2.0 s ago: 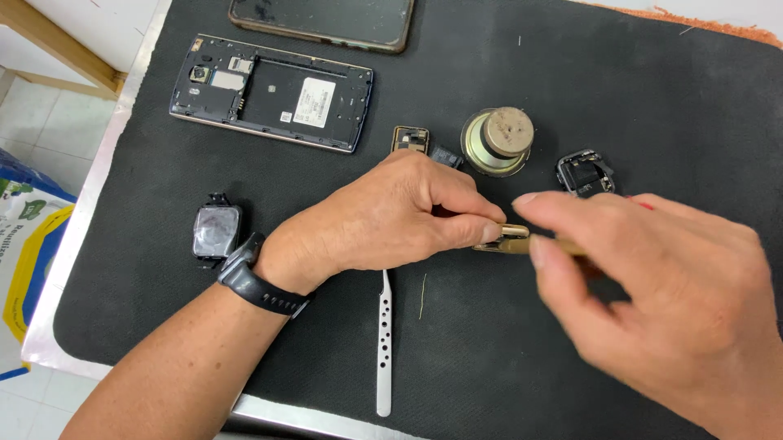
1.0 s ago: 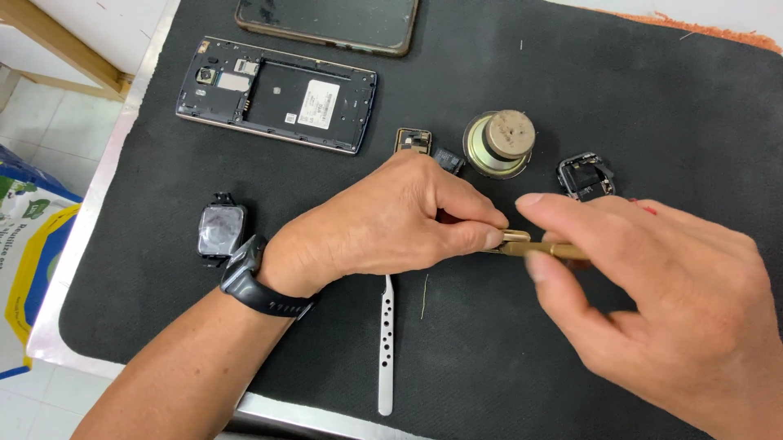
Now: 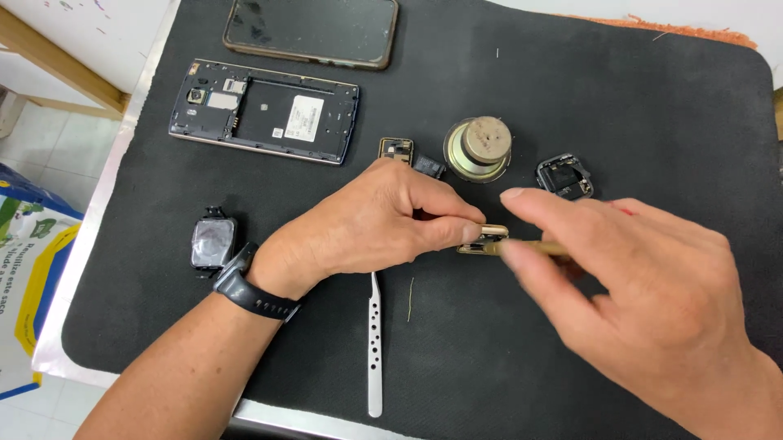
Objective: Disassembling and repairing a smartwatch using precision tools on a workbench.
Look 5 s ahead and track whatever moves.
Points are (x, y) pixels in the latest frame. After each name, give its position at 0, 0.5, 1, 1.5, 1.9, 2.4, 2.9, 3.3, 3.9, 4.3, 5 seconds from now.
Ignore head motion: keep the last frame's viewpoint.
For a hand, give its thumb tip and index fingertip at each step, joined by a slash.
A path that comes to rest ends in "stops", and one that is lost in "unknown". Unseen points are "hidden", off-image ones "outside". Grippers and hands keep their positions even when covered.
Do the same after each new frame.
gold smartwatch case: (483, 238) (484, 239) (484, 236) (485, 239) (487, 243) (487, 243) (487, 243) (487, 243) (487, 243) (496, 249) (510, 261)
gold precision screwdriver: (544, 248) (549, 245) (558, 242) (587, 224) (602, 183) (593, 184) (637, 123) (634, 115) (619, 235) (564, 288) (569, 297)
left hand: (477, 232)/(489, 237) (478, 230)/(488, 237) (478, 226)/(487, 238) (477, 218)/(489, 211) (470, 231)/(494, 216) (492, 214)/(490, 217) (495, 158)/(472, 182) (500, 145)/(503, 140) (488, 275)/(484, 201) (481, 263)/(494, 225) (487, 252)/(505, 244)
right hand: (517, 230)/(517, 207) (529, 226)/(522, 196) (549, 226)/(542, 187) (590, 202)/(599, 135) (617, 156)/(635, 90) (607, 158)/(624, 96) (691, 96)/(715, 48) (717, 95)/(724, 42) (663, 180)/(614, 148) (540, 245)/(513, 233) (538, 258)/(518, 257)

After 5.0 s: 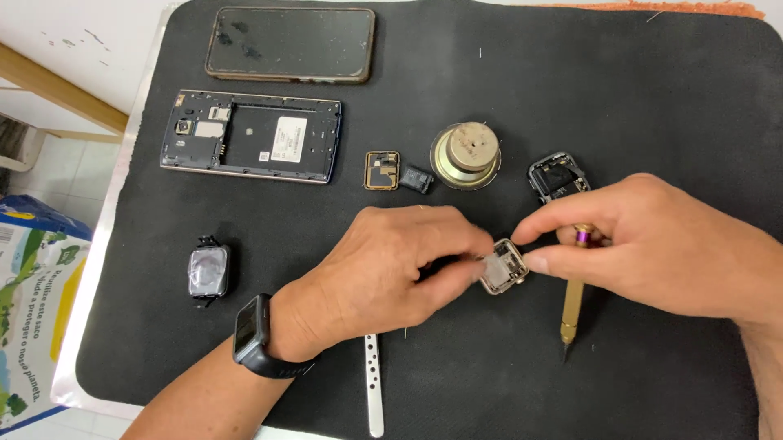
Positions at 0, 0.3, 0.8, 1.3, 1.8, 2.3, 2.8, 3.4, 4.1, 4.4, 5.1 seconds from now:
gold smartwatch case: (502, 266) (500, 270) (424, 183) (436, 220) stops
gold precision screwdriver: (573, 296) (575, 291) (579, 310) (594, 253) stops
curved silver tweezers: (373, 370) (373, 370) (373, 370) (373, 370) (502, 294) (478, 263) (472, 246) stops
left hand: (473, 261)/(491, 252) (496, 274)/(503, 234) (429, 189)/(418, 195) (426, 221)/(447, 198) (434, 218)/(448, 214) (436, 216)/(449, 214) (434, 210)/(438, 223) (434, 208)/(435, 223) (434, 209)/(433, 226) (436, 208)/(432, 226) (438, 213)/(440, 225)
right hand: (533, 260)/(513, 260) (544, 243)/(530, 266) (513, 266)/(532, 261) (393, 358)/(431, 348) (517, 313)/(495, 285) (497, 268)/(492, 249) (501, 255)/(494, 235) (500, 258)/(491, 236) (499, 261)/(493, 237) (493, 260)/(488, 240) (492, 255)/(482, 240)

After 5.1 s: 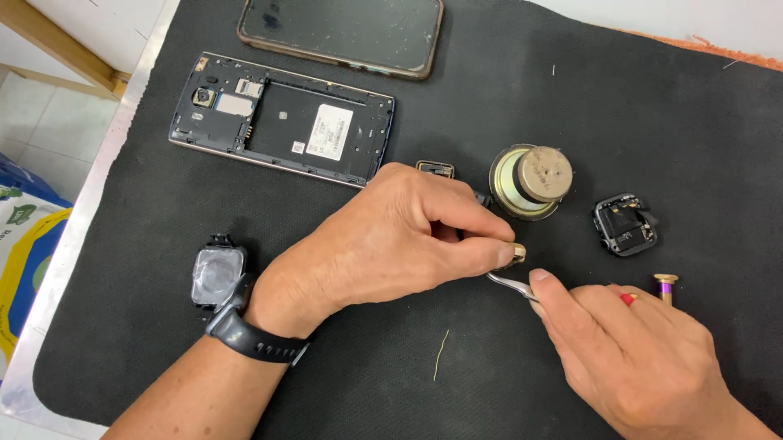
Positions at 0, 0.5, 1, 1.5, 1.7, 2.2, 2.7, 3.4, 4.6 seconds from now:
gold smartwatch case: (510, 254) (512, 253) (498, 254) (584, 286) (669, 313) (646, 307) (636, 281) (644, 289) (660, 297)
curved silver tweezers: (536, 295) (552, 317) (487, 391) (543, 423) stops
left hand: (514, 252)/(512, 265) (516, 255)/(521, 256) (513, 241)/(496, 266) (624, 265)/(606, 301) (731, 313)/(721, 297) (658, 312)/(698, 256) (658, 337)/(671, 223) (645, 304)/(689, 247) (666, 328)/(716, 257)
right hand: (543, 296)/(537, 279) (560, 330)/(561, 301) (498, 385)/(496, 370) (623, 274)/(579, 236) (698, 302)/(669, 252) (659, 299)/(667, 259) (650, 282)/(656, 225) (682, 280)/(670, 246) (678, 287)/(698, 248)

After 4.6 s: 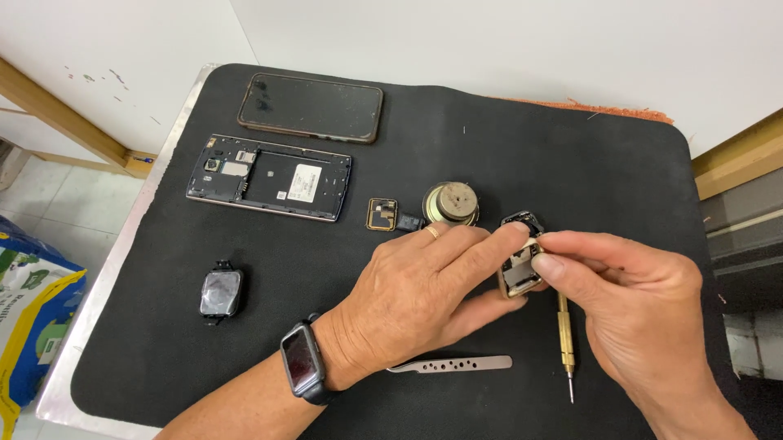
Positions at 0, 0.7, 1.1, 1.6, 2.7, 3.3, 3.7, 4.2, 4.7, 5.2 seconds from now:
gold smartwatch case: (520, 269) (515, 264) (516, 265) (514, 270) (512, 273) (514, 269) (503, 252) (490, 249) (484, 281) (491, 261)
gold precision screwdriver: (565, 336) (565, 336) (565, 336) (565, 336) (565, 336) (565, 336) (555, 335) (585, 349) (550, 311) (567, 365)
left hand: (519, 286)/(519, 229) (508, 276)/(513, 223) (511, 282)/(515, 224) (528, 293)/(511, 232) (528, 299)/(514, 237) (517, 305)/(523, 236) (499, 295)/(509, 217) (483, 287)/(498, 209) (486, 299)/(523, 239) (496, 293)/(523, 218)
right hand: (543, 266)/(551, 237) (535, 275)/(547, 248) (537, 265)/(546, 242) (545, 258)/(530, 238) (532, 257)/(507, 238) (561, 272)/(578, 271) (540, 285)/(525, 262) (561, 269)/(526, 256) (501, 310)/(501, 269) (516, 275)/(505, 297)

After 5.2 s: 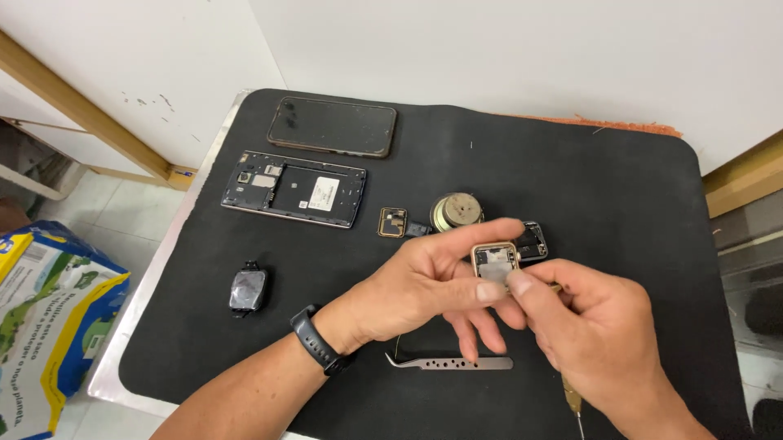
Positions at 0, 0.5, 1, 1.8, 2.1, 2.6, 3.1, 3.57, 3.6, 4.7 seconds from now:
gold smartwatch case: (495, 266) (503, 274) (502, 274) (502, 275) (495, 263) (475, 269) (476, 266) (468, 264) (468, 266) (466, 290)
gold precision screwdriver: (568, 367) (574, 365) (565, 368) (558, 338) (553, 329) (557, 276) (542, 274) (524, 273) (523, 272) (505, 266)
left hand: (496, 293)/(525, 227) (496, 313)/(521, 240) (495, 314)/(520, 239) (504, 292)/(513, 241) (487, 273)/(512, 231) (468, 265)/(479, 268) (468, 264)/(455, 280) (459, 252)/(434, 274) (459, 253)/(438, 276) (457, 310)/(452, 282)
right hand: (520, 280)/(510, 301) (525, 286)/(514, 310) (526, 285)/(515, 306) (524, 279)/(520, 270) (520, 274)/(519, 270) (596, 229)/(580, 217) (572, 272)/(571, 255) (549, 275)/(541, 270) (548, 273)/(542, 268) (529, 269)/(528, 273)

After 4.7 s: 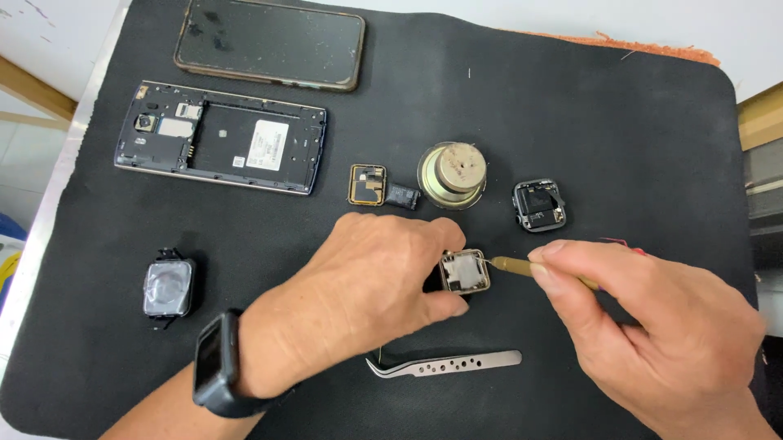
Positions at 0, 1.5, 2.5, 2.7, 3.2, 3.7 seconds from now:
gold precision screwdriver: (557, 274) (574, 290) (574, 286) (574, 284) (585, 283) (577, 282)
left hand: (454, 297)/(446, 261) (461, 313)/(454, 266) (463, 311)/(450, 267) (463, 307)/(449, 267) stops
right hand: (556, 251)/(555, 257) (565, 274)/(573, 292) (572, 277)/(590, 285) (569, 276)/(580, 269) (587, 268)/(607, 239) (575, 258)/(642, 275)

